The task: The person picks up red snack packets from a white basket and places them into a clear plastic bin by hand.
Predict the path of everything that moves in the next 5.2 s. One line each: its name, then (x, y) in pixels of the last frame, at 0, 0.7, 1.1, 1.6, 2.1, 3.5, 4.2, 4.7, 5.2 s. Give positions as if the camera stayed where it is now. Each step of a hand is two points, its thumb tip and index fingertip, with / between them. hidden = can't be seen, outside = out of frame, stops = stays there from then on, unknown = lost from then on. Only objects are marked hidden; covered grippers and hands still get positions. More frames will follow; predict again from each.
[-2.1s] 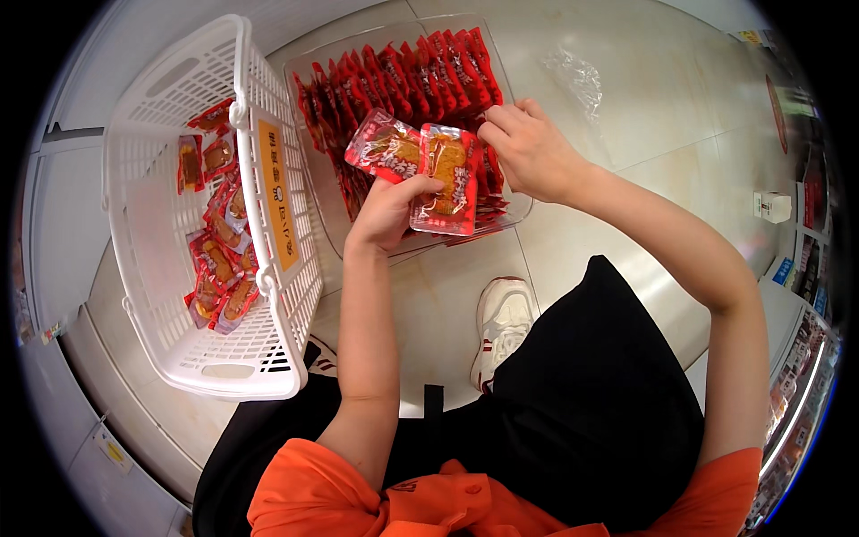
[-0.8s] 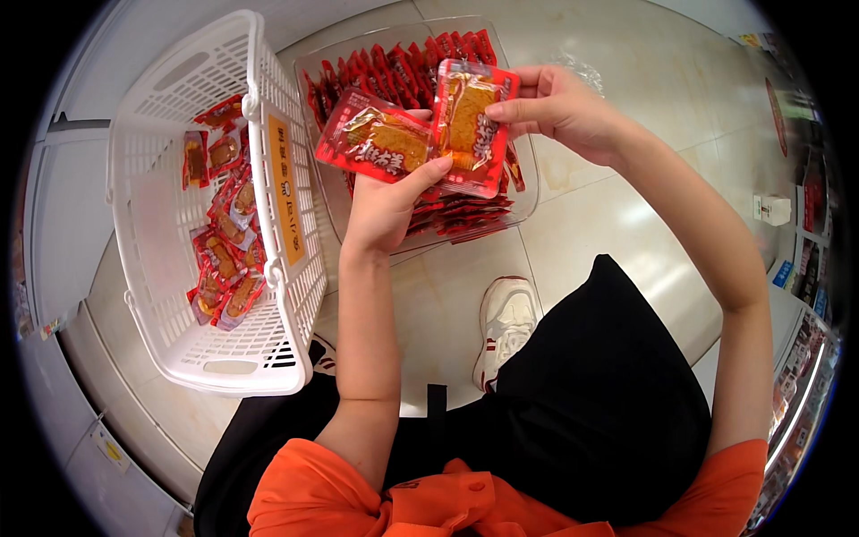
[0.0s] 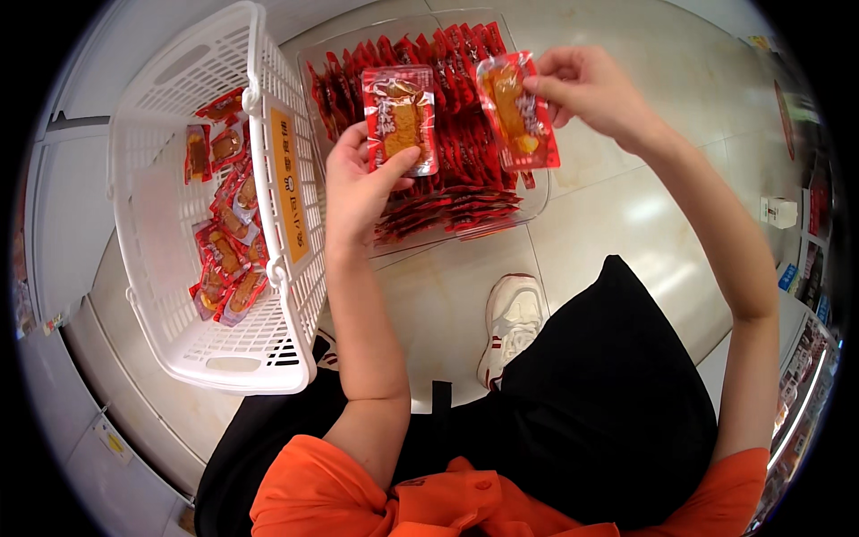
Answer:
red snack packet: (517, 110) (516, 155) (518, 154) (522, 156) (534, 160) (525, 167) hidden hidden hidden
red snack packet: (400, 121) (436, 142) (418, 160) (472, 172) (496, 168) (483, 162) (485, 162) (477, 158) (512, 149)
left hand: (419, 147)/(404, 122) (406, 129)/(418, 123) (401, 123)/(426, 126) (454, 133)/(482, 139) (479, 132)/(506, 137) (462, 130)/(489, 132) (462, 131)/(489, 133) (449, 125)/(479, 123) (503, 163)/(485, 138)
right hand: (530, 80)/(532, 86) (526, 121)/(509, 103) (529, 128)/(518, 112) (523, 121)/(520, 110) (529, 120)/(531, 113) (532, 143)/(538, 141) (523, 145)/(530, 141) (488, 131)/(511, 142) (524, 122)/(533, 128)

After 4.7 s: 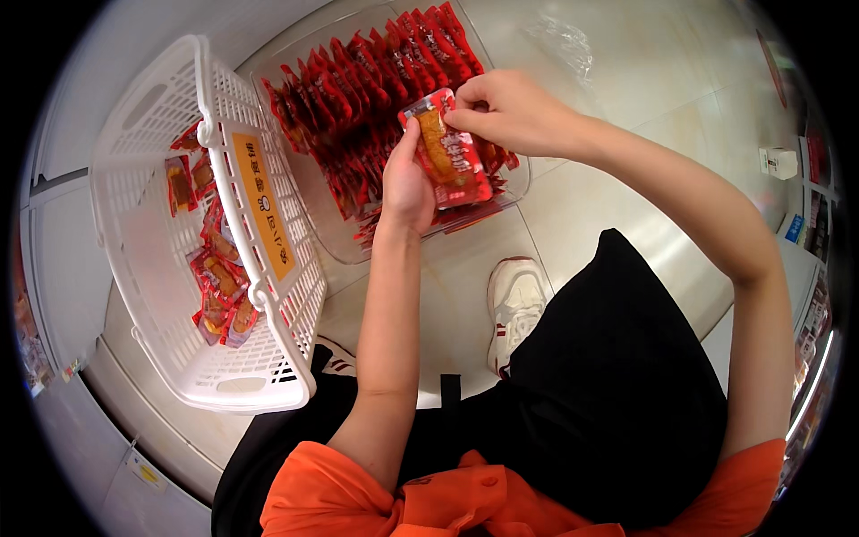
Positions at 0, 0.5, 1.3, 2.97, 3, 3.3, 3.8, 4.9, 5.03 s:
red snack packet: (447, 148) (484, 132) hidden (482, 130) (482, 130) (482, 130) (482, 130) hidden hidden
red snack packet: hidden hidden hidden hidden hidden (200, 200) (190, 258) (474, 131) (469, 132)
red snack packet: hidden hidden hidden (197, 157) (191, 162) (126, 186) (147, 201) (261, 190) (261, 193)
left hand: (414, 119)/(446, 110) (477, 148)/(456, 125) (503, 39)/(493, 5) (199, 167)/(203, 163) (194, 171)/(198, 167) (135, 224)/(146, 195) (138, 275)/(162, 198) (251, 250)/(267, 239) (258, 253)/(268, 229)
right hand: (453, 118)/(480, 125) (493, 102)/(504, 107) (467, 90)/(489, 100) (486, 51)/(503, 97) (485, 50)/(502, 97) (480, 69)/(480, 85) (239, 282)/(255, 200) (483, 105)/(491, 110) (481, 104)/(488, 109)

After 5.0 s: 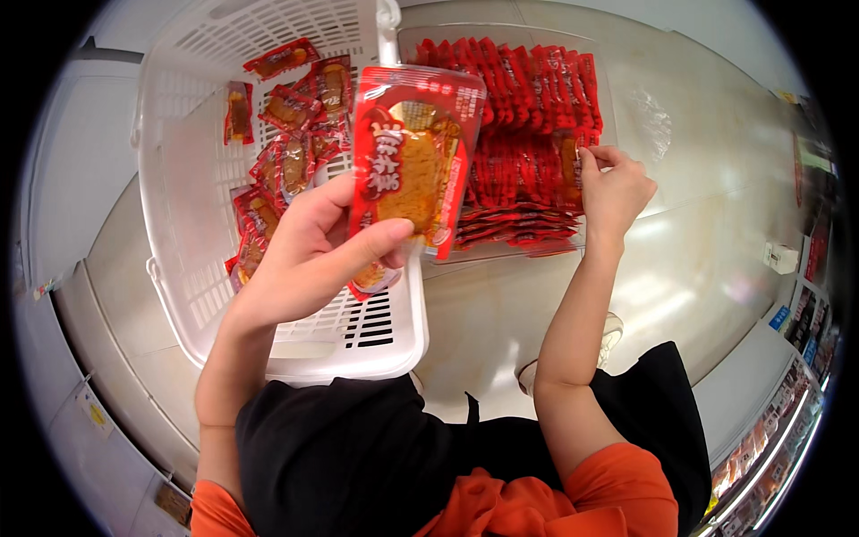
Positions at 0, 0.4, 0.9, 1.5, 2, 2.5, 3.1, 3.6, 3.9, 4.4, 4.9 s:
red snack packet: (413, 161) (429, 159) (456, 263) (472, 244) (571, 153) (572, 164) (565, 159) (563, 159) stops
left hand: (402, 226)/(413, 203) (404, 243)/(417, 203) (370, 280)/(405, 263) (381, 229)/(400, 211) (335, 175)/(354, 153) (331, 174)/(349, 153) (334, 175)/(351, 154) (331, 174)/(349, 153) (334, 172)/(350, 151) (331, 169)/(344, 153) (334, 234)/(347, 194)
right hand: (590, 151)/(592, 156) (589, 147)/(597, 143) (553, 221)/(523, 183) (503, 240)/(512, 241) (584, 156)/(585, 166) (593, 175)/(594, 182) (580, 162)/(586, 164) (583, 166)/(583, 166) (596, 180)/(590, 175) (590, 177)/(590, 168) (621, 156)/(627, 151)

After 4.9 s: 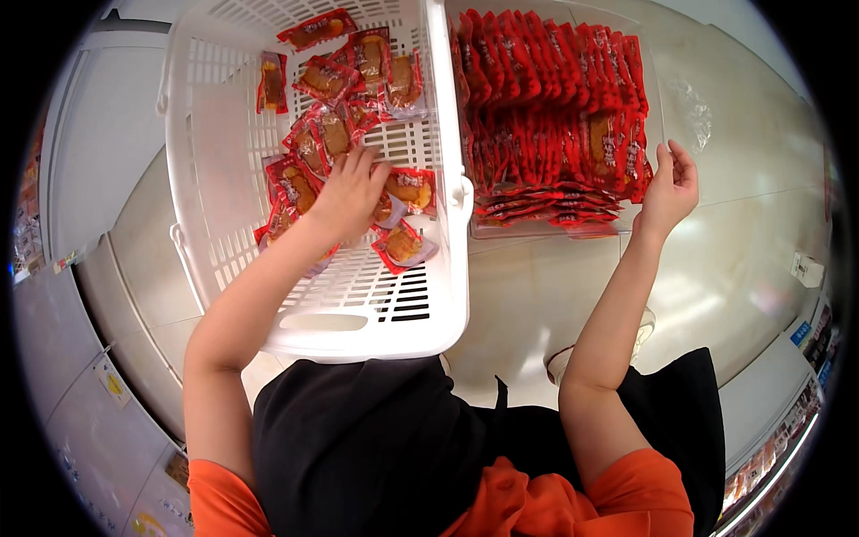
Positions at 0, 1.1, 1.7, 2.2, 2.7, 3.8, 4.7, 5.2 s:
red snack packet: (409, 191) (353, 88) (433, 135) (546, 99) (628, 156) (605, 138) hidden hidden
red snack packet: (385, 209) (347, 176) (418, 219) (358, 162) (311, 131) (391, 109) (586, 142) (607, 130)
left hand: (370, 208)/(386, 167) (347, 146)/(351, 133) (412, 199)/(436, 163) (355, 92)/(398, 106) (274, 82)/(353, 76) (336, 100)/(394, 84) (418, 175)/(420, 131) (446, 192)/(446, 137)
right hand: (664, 145)/(669, 140) (656, 126)/(672, 108) (458, 273)/(455, 148) (550, 142)/(561, 105) (647, 132)/(648, 141) (583, 115)/(592, 102) (616, 150)/(614, 152) (615, 130)/(615, 145)

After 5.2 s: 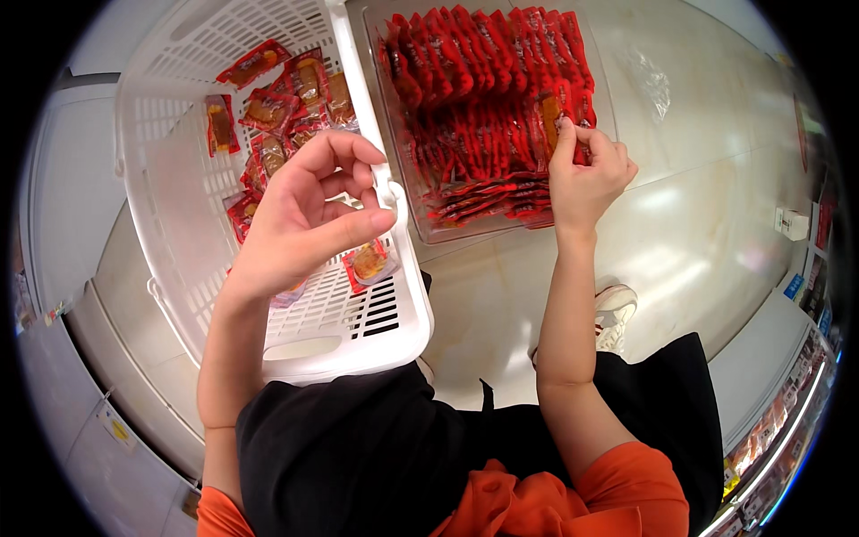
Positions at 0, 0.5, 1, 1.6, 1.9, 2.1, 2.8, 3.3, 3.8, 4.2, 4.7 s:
red snack packet: (557, 124) (544, 126) (540, 130) (540, 130) (540, 130) (540, 130) hidden hidden hidden hidden hidden
red snack packet: (368, 263) (368, 263) (368, 263) (365, 270) (362, 246) (348, 210) (292, 212) (241, 214) (236, 133) (534, 144) (594, 157)
red snack packet: hidden hidden hidden hidden hidden hidden hidden (243, 151) (323, 37) (465, 73) (402, 154)
pair of red snack packets: hidden hidden hidden hidden hidden hidden (277, 151) (191, 166) (219, 98) (348, 87) (316, 104)
left hand: (388, 221)/(383, 164) (377, 214)/(382, 162) (309, 166)/(296, 134) (395, 275)/(360, 242) (378, 247)/(366, 195) (345, 213)/(345, 171) (296, 183)/(261, 138) (211, 187)/(204, 156) (236, 116)/(269, 71) (394, 152)/(405, 98) (347, 156)/(348, 115)
right hand: (567, 121)/(569, 136) (548, 122)/(564, 118) (566, 113)/(579, 110) (561, 114)/(572, 109) (557, 114)/(570, 106) (559, 110)/(572, 102) (520, 46)/(530, 39) (466, 23)/(478, 5) (348, 205)/(371, 160) (462, 242)/(544, 132) (613, 196)/(631, 173)

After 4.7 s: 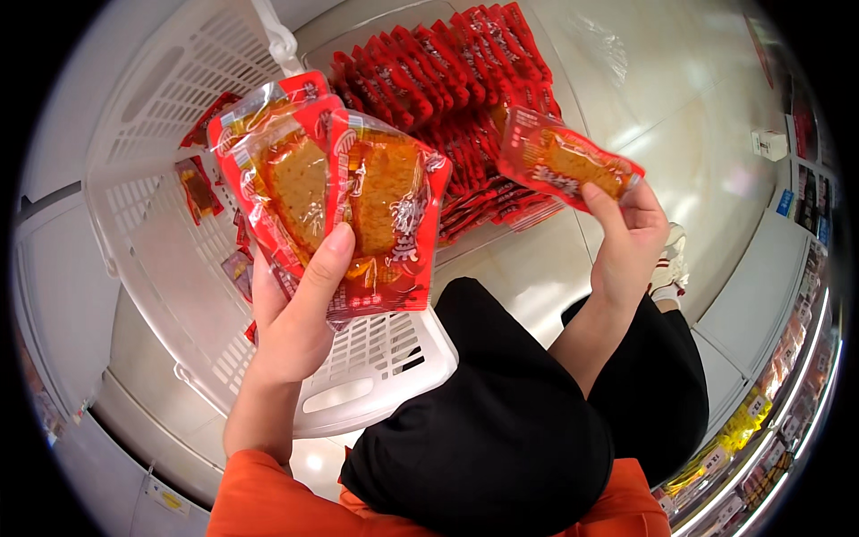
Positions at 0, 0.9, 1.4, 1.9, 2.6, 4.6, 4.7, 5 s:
red snack packet: (568, 161) (519, 124) (502, 113) (496, 113) hidden hidden hidden hidden
red snack packet: (385, 208) (376, 191) (377, 186) (380, 179) (412, 202) (511, 123) stops
pair of red snack packets: (289, 181) (286, 175) (285, 170) (291, 166) (313, 173) (351, 162) stops
left hand: (336, 229)/(322, 179) (323, 207)/(314, 175) (321, 203)/(322, 172) (335, 203)/(334, 170) (374, 222)/(356, 176) (359, 199)/(356, 166) stops
right hand: (591, 185)/(604, 157) (535, 127)/(547, 119) (512, 115)/(519, 115) (507, 106)/(517, 98) (454, 177)/(444, 126) (517, 108)/(523, 110) (517, 109)/(523, 110) (502, 100)/(505, 98)

